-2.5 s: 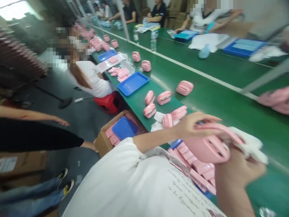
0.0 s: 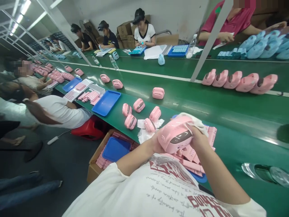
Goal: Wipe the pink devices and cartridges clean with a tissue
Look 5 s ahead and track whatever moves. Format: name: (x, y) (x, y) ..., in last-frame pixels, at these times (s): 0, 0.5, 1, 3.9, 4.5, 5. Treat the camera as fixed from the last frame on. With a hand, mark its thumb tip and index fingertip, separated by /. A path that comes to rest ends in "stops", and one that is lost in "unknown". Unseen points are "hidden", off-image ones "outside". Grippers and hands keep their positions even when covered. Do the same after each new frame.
white tissue: (194, 122) (198, 124) hidden hidden outside outside
pink device with handle: (176, 135) (183, 135) (171, 128) (276, 152) stops
pink cartridge: hidden hidden hidden (217, 124) (239, 135) (225, 138)
left hand: (175, 123)/(187, 135) (185, 149)/(176, 125) (158, 125)/(168, 121) (217, 126)/(213, 124) (240, 131)/(240, 140) (212, 120)/(236, 141)
right hand: (183, 124)/(181, 125) (185, 121)/(187, 122) unknown

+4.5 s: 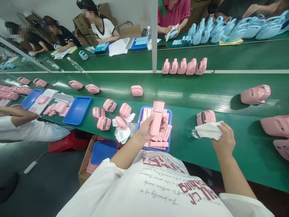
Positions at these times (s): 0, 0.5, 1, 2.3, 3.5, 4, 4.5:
white tissue: (210, 131) (209, 130) (211, 131) (217, 114) (180, 93) (184, 93) (234, 130)
pink device with handle: (206, 118) (206, 118) (206, 118) hidden (175, 91) stops
pink device with handle: (137, 91) (137, 91) (137, 91) (137, 91) (137, 91) (147, 95) (147, 97)
pink cartridge: (157, 118) (151, 122) (153, 119) (177, 118) (165, 93) stops
left hand: (156, 115)/(163, 120) (145, 111)/(158, 122) (148, 109)/(164, 112) (174, 107)/(188, 116) (160, 92)/(161, 89) (146, 89)/(143, 95) (142, 91)/(146, 91)
right hand: (213, 133)/(216, 127) (212, 131)/(217, 128) (213, 133)/(217, 127) (226, 107)/(207, 103) (177, 90)/(178, 91) (181, 87)/(184, 91) (236, 127)/(236, 123)

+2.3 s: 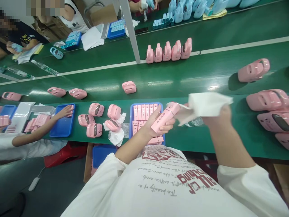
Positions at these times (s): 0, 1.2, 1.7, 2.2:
white tissue: (205, 105) (167, 83) (171, 84) (223, 116)
pink cartridge: (165, 118) (152, 87) stops
left hand: (161, 104)/(176, 113) (147, 86)/(148, 82) (133, 84)/(131, 91) (127, 89)/(132, 88)
right hand: (213, 98)/(194, 94) (164, 81)/(165, 82) (167, 78)/(171, 82) (224, 113)/(225, 108)

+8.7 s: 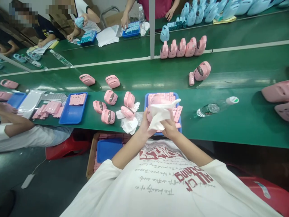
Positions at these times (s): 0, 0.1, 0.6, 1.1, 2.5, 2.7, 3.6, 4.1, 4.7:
white tissue: (162, 114) (176, 111) (194, 108) (199, 96) (173, 99) (174, 108) (188, 127) (181, 111) (171, 112)
pink device with handle: (154, 110) (159, 112) (180, 116) (189, 96) stops
pink cartridge: (178, 114) (178, 114) (179, 112) (179, 111) (170, 116) (176, 115) (191, 114) (189, 114) (186, 113)
pink cartridge: hidden hidden (150, 115) (150, 115) (150, 115) (150, 115) (149, 115) (157, 117) (160, 122)
left hand: (149, 108)/(162, 111) (151, 110)/(163, 113) (176, 122)/(171, 111) (183, 117)/(179, 111) (174, 105)/(176, 115) (168, 106)/(170, 112) (151, 121)/(150, 115) (157, 118)/(159, 117) (164, 117)/(163, 120)
right hand: (159, 125)/(154, 121) (167, 120)/(162, 114) (184, 108)/(186, 107) (191, 92)/(192, 94) (176, 108)/(168, 103) (174, 121)/(167, 121) (188, 118)/(191, 117) (188, 106)/(186, 103) (175, 111)/(168, 110)

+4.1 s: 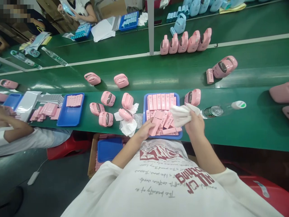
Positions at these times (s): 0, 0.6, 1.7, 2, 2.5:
white tissue: (182, 115) (171, 117) (171, 77) (186, 101) (189, 128)
pink device with handle: (192, 98) (192, 98) (165, 65) (162, 60) (162, 60)
pink cartridge: (156, 123) (159, 130) (133, 107) (134, 108) (142, 106)
left hand: (157, 124)/(159, 122) (163, 124)/(163, 126) (137, 105)/(139, 108) (136, 108)/(140, 105) (141, 106)/(146, 105)
right hand: (189, 110)/(187, 106) (176, 117)/(168, 115) (169, 67)/(169, 67) (183, 95)/(183, 96) (184, 118)/(190, 117)

